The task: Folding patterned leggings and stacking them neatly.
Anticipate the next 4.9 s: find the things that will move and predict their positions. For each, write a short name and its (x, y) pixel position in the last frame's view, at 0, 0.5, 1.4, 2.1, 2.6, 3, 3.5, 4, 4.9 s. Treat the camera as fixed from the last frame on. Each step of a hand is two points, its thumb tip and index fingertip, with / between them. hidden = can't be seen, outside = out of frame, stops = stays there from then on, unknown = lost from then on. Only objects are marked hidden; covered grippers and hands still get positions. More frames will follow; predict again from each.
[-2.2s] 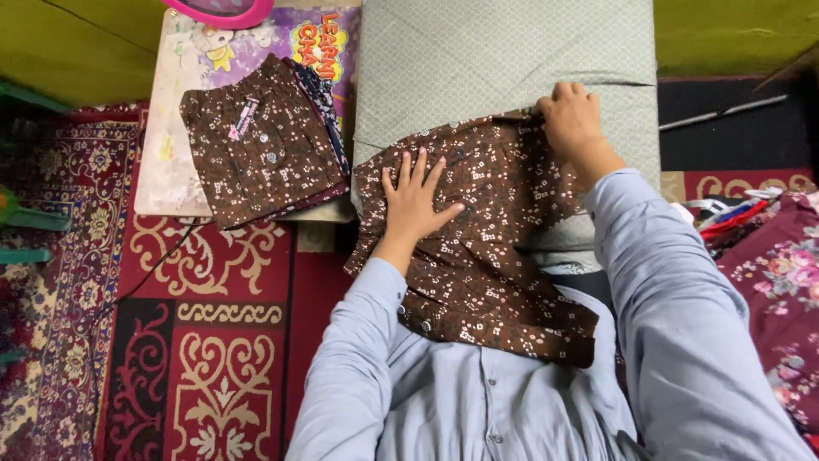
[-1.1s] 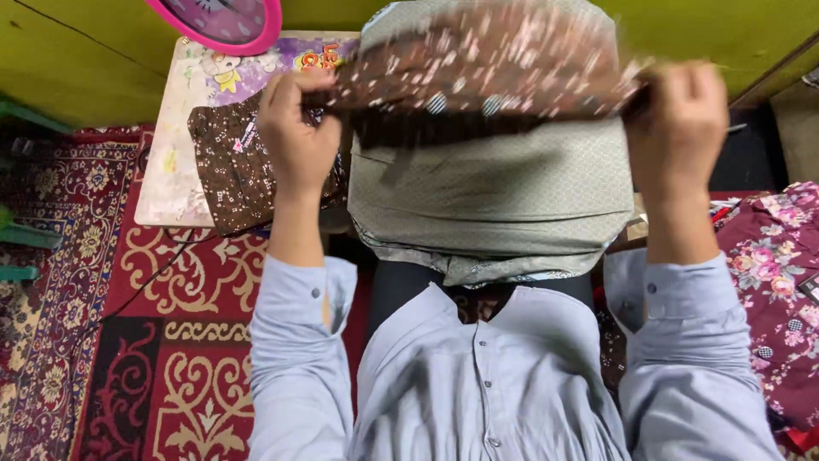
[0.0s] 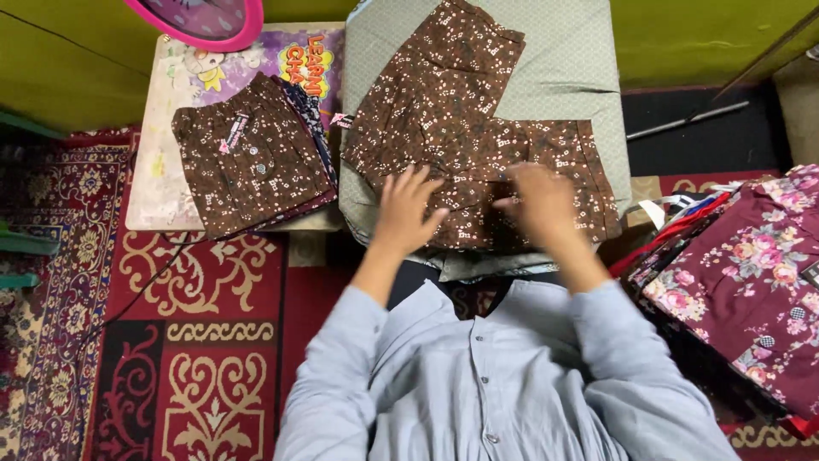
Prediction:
brown floral patterned leggings: (458, 147) (458, 147) (458, 146) (476, 214) (476, 214) (476, 214) (476, 214) (478, 232) (483, 192)
left hand: (448, 212)/(443, 184) (452, 221)/(434, 178) (430, 241)/(431, 234) (461, 198)/(449, 156) (461, 198)/(439, 153) (461, 192)/(440, 149) (462, 193)/(441, 150) (390, 238)/(363, 226) (378, 202)/(361, 204)
right hand: (496, 201)/(508, 170) (575, 191)/(610, 166) (536, 150)/(546, 139) (466, 194)/(476, 147) (510, 158)/(539, 123) (513, 119)/(541, 84) (469, 227)/(487, 177) (555, 277)/(563, 268) (570, 211)/(587, 206)

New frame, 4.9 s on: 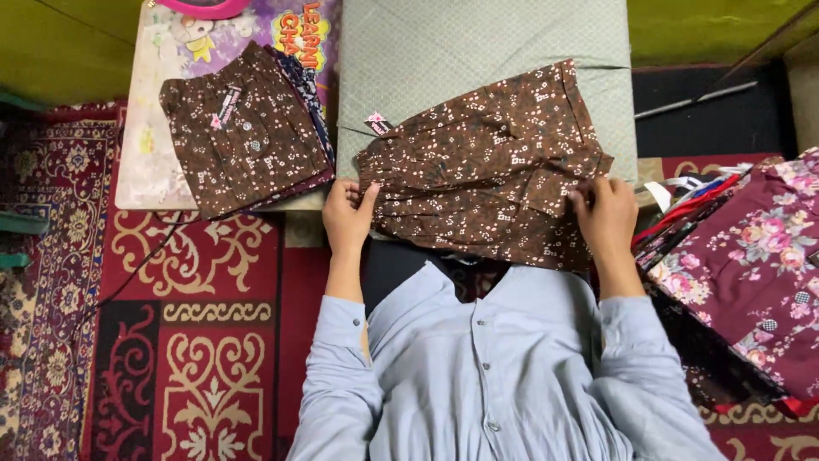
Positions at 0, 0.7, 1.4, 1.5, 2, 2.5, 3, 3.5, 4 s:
brown floral patterned leggings: (484, 177) (483, 175) (477, 187) (478, 195) (475, 192) (467, 171) (465, 173) (446, 176) (489, 147)
left hand: (375, 188)/(358, 190) (368, 188)/(356, 195) (350, 184)/(350, 195) (346, 185)/(342, 204) (339, 196)/(331, 187) (342, 184)/(317, 156) (346, 182)/(324, 153) (311, 180)/(287, 159) (322, 123)/(322, 95)
right hand: (571, 196)/(589, 191) (563, 219)/(569, 211) (616, 268)/(612, 271) (594, 297)/(590, 297) (621, 251)/(600, 234) (551, 146)/(551, 140) (554, 137)/(553, 131) (573, 160)/(574, 151) (691, 103)/(665, 83)

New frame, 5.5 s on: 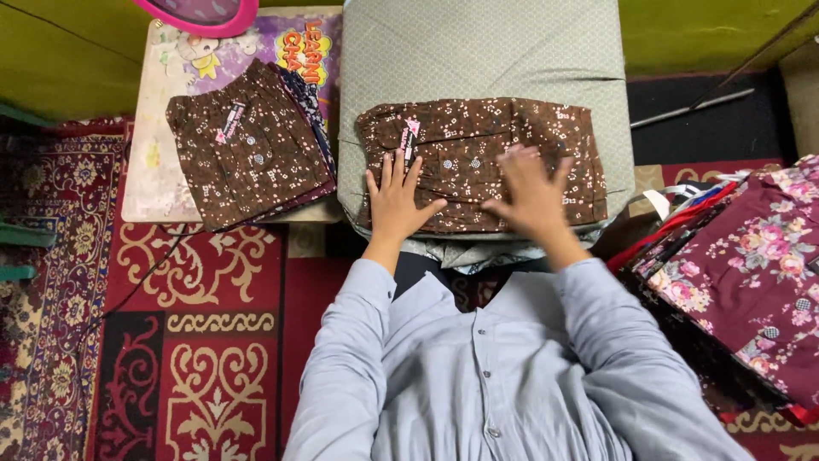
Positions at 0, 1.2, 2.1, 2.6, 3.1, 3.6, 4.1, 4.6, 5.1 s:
left hand: (446, 202)/(419, 158) (423, 188)/(392, 146) (424, 182)/(398, 148) (425, 186)/(401, 152) (425, 185)/(401, 151) (401, 180)/(382, 152) (400, 185)/(365, 150) (420, 182)/(383, 147) (437, 190)/(397, 142)
right hand: (480, 199)/(497, 151) (581, 216)/(574, 209) (470, 161)/(479, 125) (475, 152)/(485, 122) (471, 170)/(487, 136) (419, 234)/(430, 168) (468, 193)/(462, 178) (595, 161)/(612, 141) (522, 189)/(554, 151)

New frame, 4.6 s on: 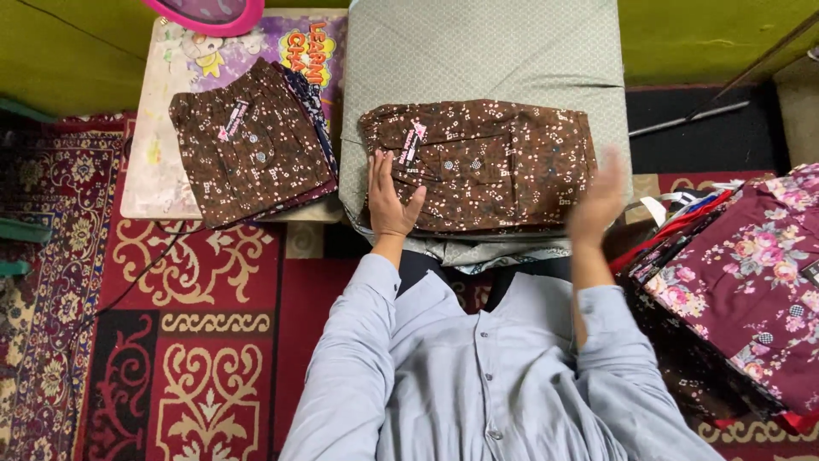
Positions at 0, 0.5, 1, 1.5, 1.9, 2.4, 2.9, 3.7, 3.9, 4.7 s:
brown floral patterned leggings: (479, 166) (479, 166) (479, 166) (479, 166) (479, 166) (481, 176) (486, 178) (498, 151) stops
left hand: (426, 188)/(390, 153) (443, 196)/(404, 148) (441, 196)/(404, 149) (426, 251)/(415, 219) (406, 235)/(413, 213) (403, 220)/(409, 209) (404, 202)/(413, 192) (454, 139)/(453, 110) (464, 194)/(453, 154) (454, 209)/(443, 171)
right hand: (598, 170)/(615, 151) (526, 197)/(558, 160) (519, 149)/(549, 123) (487, 242)/(495, 196) (488, 246)/(486, 203) (513, 244)/(500, 204) (588, 215)/(574, 200) (513, 146)/(537, 101) (457, 203)/(465, 161) (480, 169)/(499, 123)

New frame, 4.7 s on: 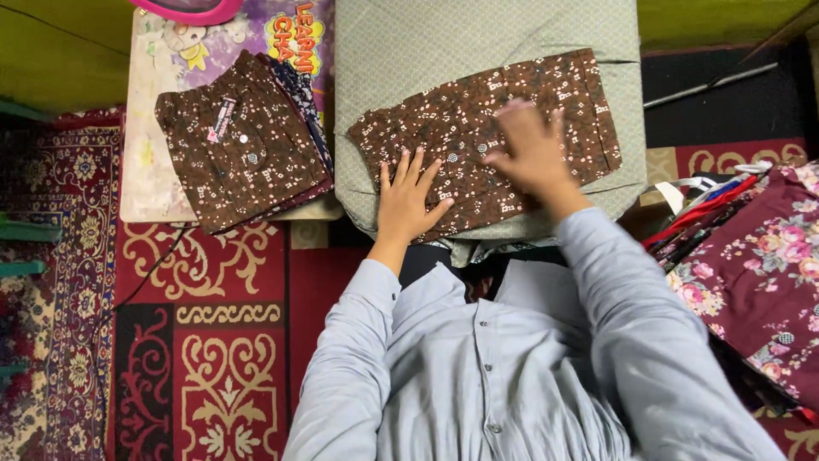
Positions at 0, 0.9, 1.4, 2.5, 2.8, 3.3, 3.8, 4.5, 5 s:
left hand: (452, 202)/(439, 162) (453, 216)/(439, 168) (406, 181)/(394, 152) (411, 174)/(374, 146) (423, 191)/(385, 150) (421, 183)/(386, 148) (422, 188)/(384, 147) (409, 180)/(370, 144) (422, 183)/(382, 145)
right hand: (478, 159)/(498, 107) (575, 166)/(610, 135) (589, 170)/(615, 155) (464, 165)/(464, 143) (508, 177)/(529, 125) (497, 129)/(515, 86) (497, 208)/(518, 156) (437, 206)/(431, 186) (667, 126)/(675, 110)

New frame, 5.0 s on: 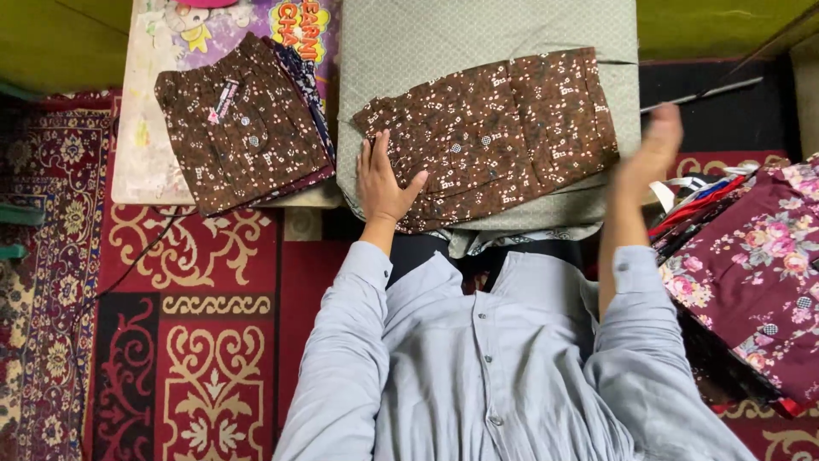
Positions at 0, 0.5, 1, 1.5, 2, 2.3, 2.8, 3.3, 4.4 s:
brown floral patterned leggings: (486, 138) (486, 138) (486, 138) (486, 138) (495, 117) (506, 122) (500, 160) (497, 162) (496, 166)
left hand: (424, 171)/(386, 133) (429, 181)/(397, 137) (430, 181)/(397, 138) (429, 239)/(423, 199) (410, 150)/(417, 138) (382, 115)/(391, 91) (403, 96)/(393, 57) (461, 188)/(455, 152) (402, 137)/(406, 106)
right hand: (661, 123)/(669, 107) (542, 148)/(569, 107) (479, 126)/(496, 82) (560, 184)/(575, 146) (582, 160)/(574, 145) (628, 130)/(628, 119) (614, 67)/(600, 79) (499, 193)/(518, 142) (544, 135)/(558, 106)

